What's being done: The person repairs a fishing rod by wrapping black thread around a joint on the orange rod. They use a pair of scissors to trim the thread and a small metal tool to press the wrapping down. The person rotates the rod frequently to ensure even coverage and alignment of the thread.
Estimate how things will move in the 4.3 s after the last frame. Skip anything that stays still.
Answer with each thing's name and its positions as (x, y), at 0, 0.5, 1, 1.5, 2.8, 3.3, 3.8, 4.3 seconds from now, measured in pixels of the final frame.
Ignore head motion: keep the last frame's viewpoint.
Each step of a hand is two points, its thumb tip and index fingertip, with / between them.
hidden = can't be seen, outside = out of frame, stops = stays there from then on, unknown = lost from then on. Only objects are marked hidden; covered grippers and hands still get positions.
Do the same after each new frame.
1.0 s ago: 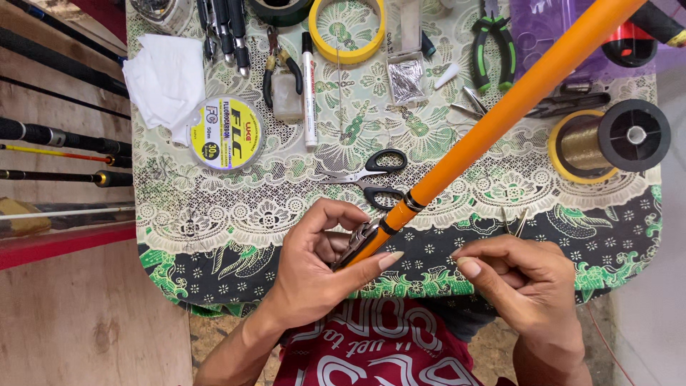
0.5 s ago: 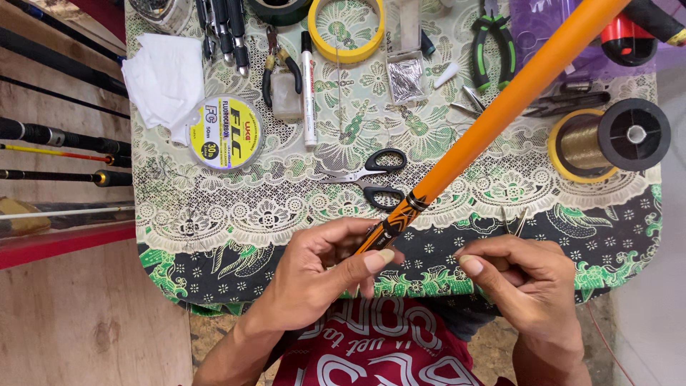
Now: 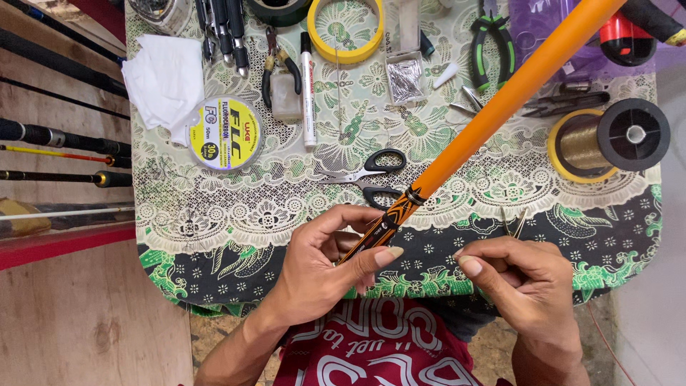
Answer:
orange fishing rod: (478, 131) (463, 132) (450, 134) (468, 135) (471, 144) (458, 141) (444, 137) (447, 139)
left hand: (389, 255)/(382, 220) (402, 264)/(377, 222) (389, 261)/(373, 227) (392, 265)/(384, 237) (409, 261)/(405, 237) (401, 253)/(386, 225) (398, 243)/(374, 213) (397, 245)/(400, 235)
right hand: (464, 258)/(463, 261) (462, 258)/(459, 258) (463, 257)/(460, 257) (456, 261)/(453, 257) (459, 263)/(455, 262) (475, 259)/(471, 261) (480, 260)/(477, 260) (481, 259)/(477, 260)

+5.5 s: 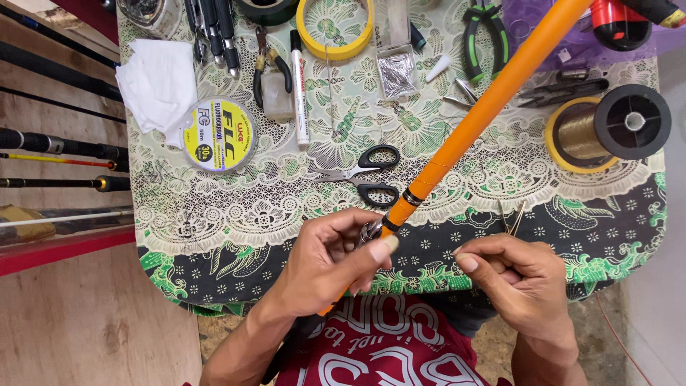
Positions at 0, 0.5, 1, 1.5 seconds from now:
left hand: (385, 248)/(388, 228) (390, 237)/(386, 247) (377, 250)/(373, 262) (376, 263)/(370, 258)
right hand: (461, 258)/(460, 256) (453, 262)/(452, 262) (533, 199)/(560, 171) (551, 121)/(559, 121)

